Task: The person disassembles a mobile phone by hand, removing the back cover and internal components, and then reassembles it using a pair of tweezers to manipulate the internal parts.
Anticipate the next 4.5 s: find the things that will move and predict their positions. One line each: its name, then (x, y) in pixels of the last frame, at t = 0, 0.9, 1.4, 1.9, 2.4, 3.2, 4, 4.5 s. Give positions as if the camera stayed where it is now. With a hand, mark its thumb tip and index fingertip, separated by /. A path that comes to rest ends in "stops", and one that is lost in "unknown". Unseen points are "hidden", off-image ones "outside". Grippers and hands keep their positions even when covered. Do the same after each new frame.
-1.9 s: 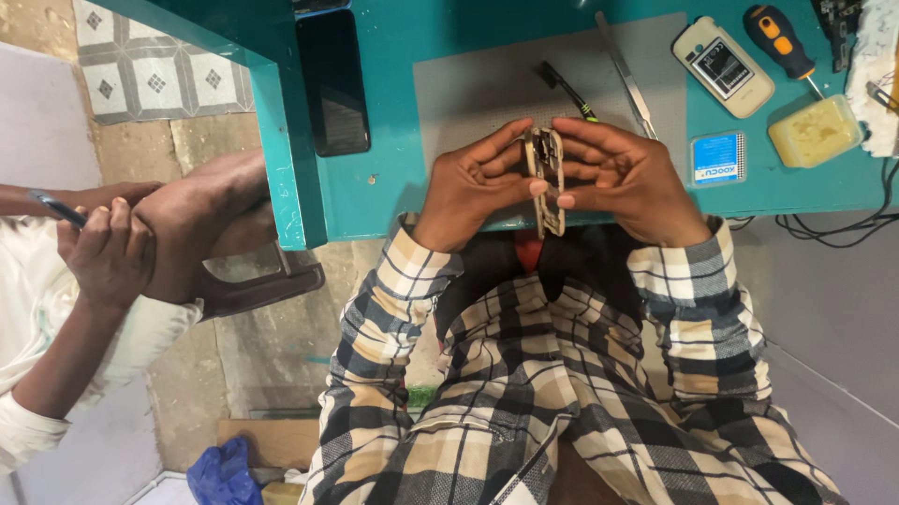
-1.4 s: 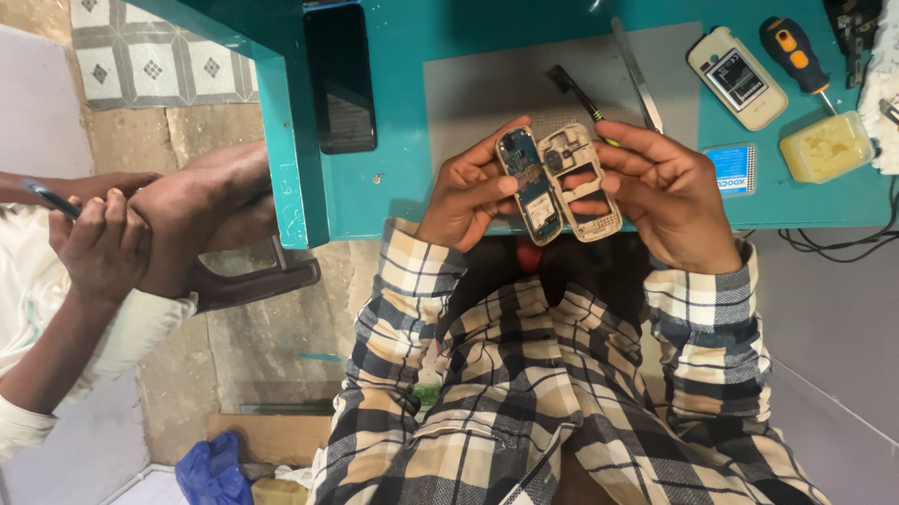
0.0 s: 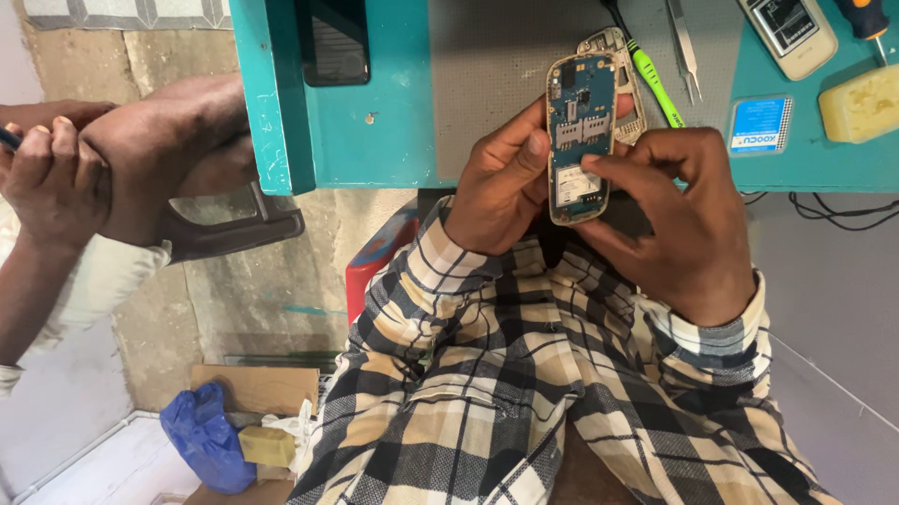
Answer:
phone body with blue circuit board: (580, 139) (582, 153) (556, 135) (553, 134) (557, 136) (553, 131) (556, 132) (563, 137)
small metal shield plate with white label: (577, 184) (579, 195) (572, 175) (573, 170) (580, 172) (579, 161) (572, 177) (577, 188)
left hand: (535, 136)/(588, 93) (554, 178)/(582, 127) (549, 172)/(552, 96) (557, 168)/(549, 91) (563, 173)/(543, 100) (557, 150)/(566, 114) (557, 160)/(561, 109) (570, 166)/(566, 116)
right hand: (571, 222)/(592, 160) (586, 229)/(609, 205) (578, 206)/(588, 180) (574, 197)/(582, 182) (587, 191)/(604, 182) (578, 178)/(593, 166) (568, 212)/(577, 146) (573, 217)/(575, 162)

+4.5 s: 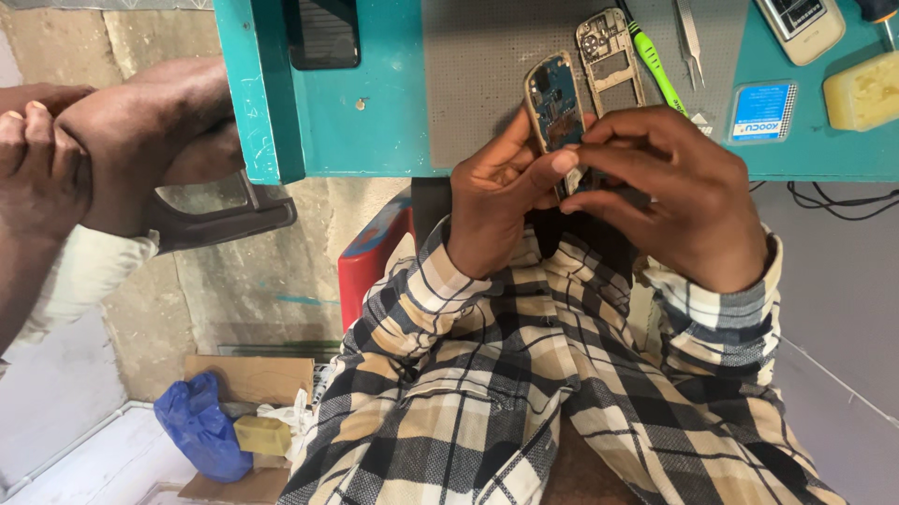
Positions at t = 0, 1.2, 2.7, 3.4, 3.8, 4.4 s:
phone body with blue circuit board: (559, 123) (531, 136) (538, 141) stops
small metal shield plate with white label: (573, 177) (698, 162) (686, 175) (691, 196) (696, 190) (727, 179)
left hand: (566, 154)/(562, 101) (530, 164)/(538, 106) (536, 173)/(545, 110) stops
right hand: (569, 208)/(572, 150) (757, 172)/(706, 126) (737, 204)/(719, 138) (744, 221)/(751, 153) (753, 208)/(747, 160) (788, 188)/(737, 119)

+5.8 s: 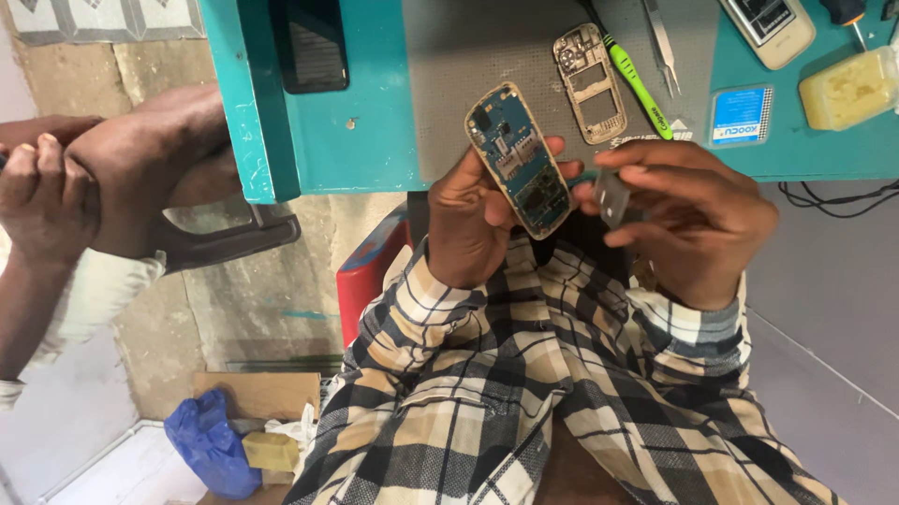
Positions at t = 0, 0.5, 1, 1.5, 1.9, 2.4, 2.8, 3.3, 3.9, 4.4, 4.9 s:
phone body with blue circuit board: (518, 160) (527, 163) (536, 164) (539, 163) (539, 164) (538, 165) (540, 166) (542, 165) (541, 162) stops
small metal shield plate with white label: (611, 196) (561, 199) (555, 198) (554, 199) (557, 201) (558, 204) (558, 204) (559, 204) (558, 199) stops
left hand: (495, 205)/(524, 129) (505, 208)/(538, 146) (539, 208)/(534, 150) (544, 211)/(535, 147) (543, 207)/(542, 148) (535, 218)/(544, 147) (532, 220)/(548, 147) (530, 218)/(548, 146) (529, 208)/(551, 146) (536, 197)/(547, 142) (533, 184)/(551, 134)
right hand: (602, 228)/(633, 166) (548, 228)/(578, 175) (546, 230)/(569, 191) (543, 231)/(552, 193) (552, 235)/(561, 200) (552, 236)/(566, 202) (552, 240)/(563, 209) (553, 238)/(562, 208) (552, 232)/(562, 201) (551, 240)/(565, 201) (566, 248)/(598, 177)

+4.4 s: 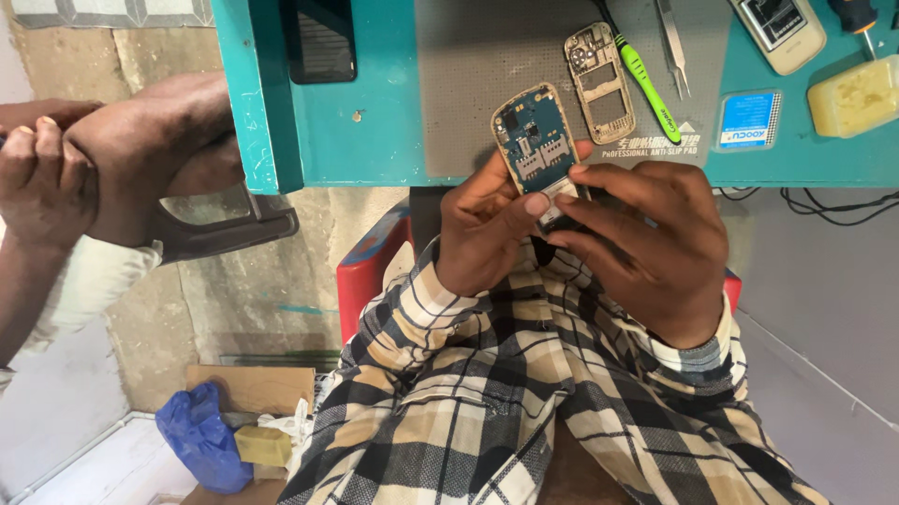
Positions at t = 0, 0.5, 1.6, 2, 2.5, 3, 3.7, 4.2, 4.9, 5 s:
phone body with blue circuit board: (541, 157) (545, 158) (569, 161) (570, 156) (562, 147) (572, 176) (598, 194) (599, 207) (609, 227) (617, 242)
small metal shield plate with white label: (556, 198) (557, 196) (573, 201) (574, 195) (567, 183) (570, 207) hidden hidden hidden hidden
left hand: (539, 197)/(551, 141) (536, 184)/(554, 134) (566, 211)/(577, 139) (570, 201)/(579, 137) (567, 190)/(575, 126) (564, 224)/(573, 161) (569, 234)/(583, 161) (569, 241)/(580, 177) (576, 241)/(612, 197) (564, 245)/(611, 212)
right hand: (552, 241)/(568, 202) (567, 249)/(601, 178) (567, 242)/(615, 182) (568, 231)/(613, 175) (561, 225)/(607, 167) (591, 208)/(611, 158) (600, 214)/(631, 181) (604, 225)/(634, 189) (603, 244)/(630, 212) (605, 246)/(632, 210)

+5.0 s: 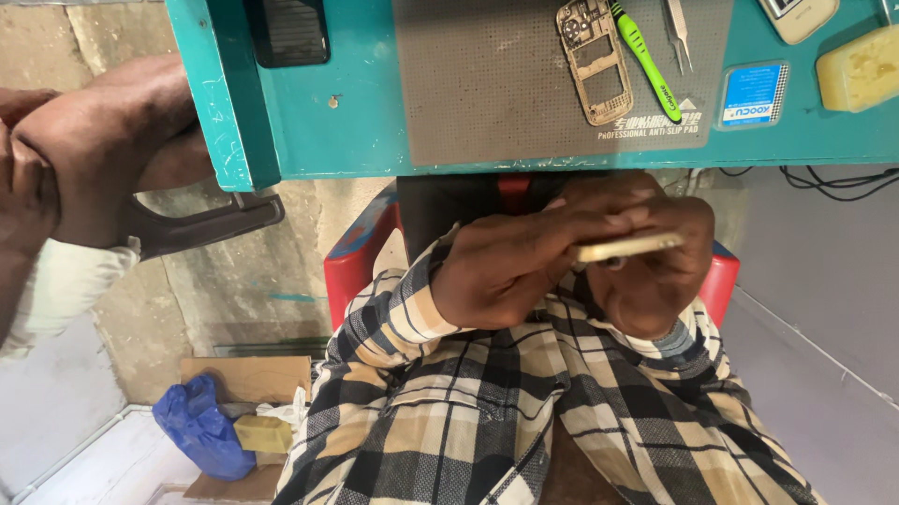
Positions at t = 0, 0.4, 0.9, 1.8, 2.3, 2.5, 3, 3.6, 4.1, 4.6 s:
phone body with blue circuit board: (624, 247) (626, 258) (624, 269) (622, 290) (625, 292) (629, 292) (624, 275) (623, 257) (621, 264) (615, 267)
left hand: (567, 251)/(618, 219) (554, 259)/(614, 225) (545, 268)/(608, 235) (573, 284)/(605, 260) (567, 276)/(601, 261) (567, 276)/(606, 263) (578, 274)/(610, 246) (544, 265)/(597, 223) (563, 271)/(600, 226) (562, 270)/(597, 228)
right hand: (610, 249)/(640, 209) (631, 294)/(635, 219) (630, 309)/(630, 227) (607, 293)/(615, 248) (601, 286)/(617, 246) (590, 287)/(622, 250) (628, 319)/(621, 237) (616, 259)/(615, 218) (614, 263)/(620, 232) (557, 265)/(609, 227)

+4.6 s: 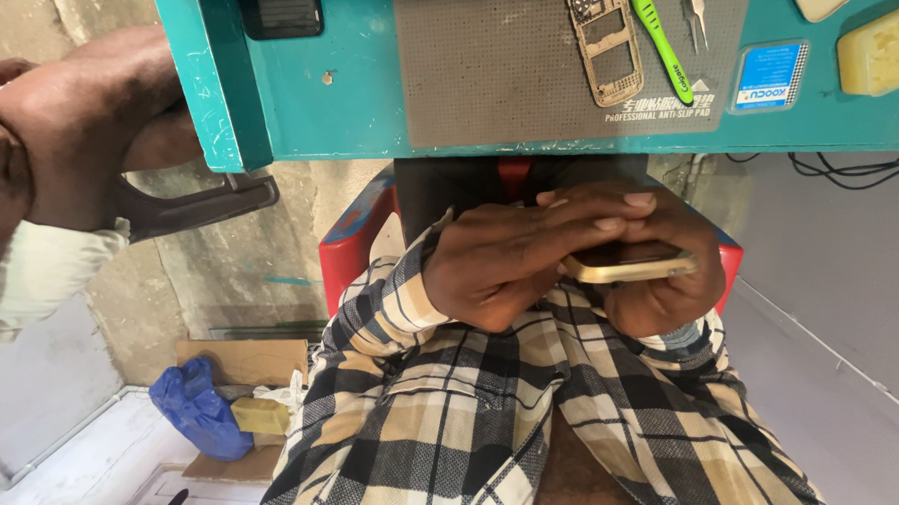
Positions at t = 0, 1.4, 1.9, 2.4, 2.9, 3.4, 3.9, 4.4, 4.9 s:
phone body with blue circuit board: (628, 261) (602, 157) (600, 144) (599, 144) (602, 143) (579, 98) (577, 96) (577, 95) (559, 84)
small metal shield plate with white label: hidden (585, 193) (588, 183) (584, 185) (590, 183) (574, 137) (573, 136) (572, 135) (568, 122)
left hand: (570, 261)/(612, 219) (569, 209)/(578, 150) (559, 199)/(564, 123) (561, 195)/(568, 120) (568, 191)/(570, 119) (563, 139)/(561, 76) (561, 136)/(565, 70) (566, 142)/(568, 69) (547, 126)/(544, 72)
right hand: (565, 257)/(624, 218) (596, 200)/(612, 156) (611, 180)/(611, 141) (599, 173)/(616, 133) (604, 180)/(620, 134) (585, 138)/(595, 77) (586, 132)/(595, 74) (594, 148)/(603, 70) (592, 131)/(636, 45)

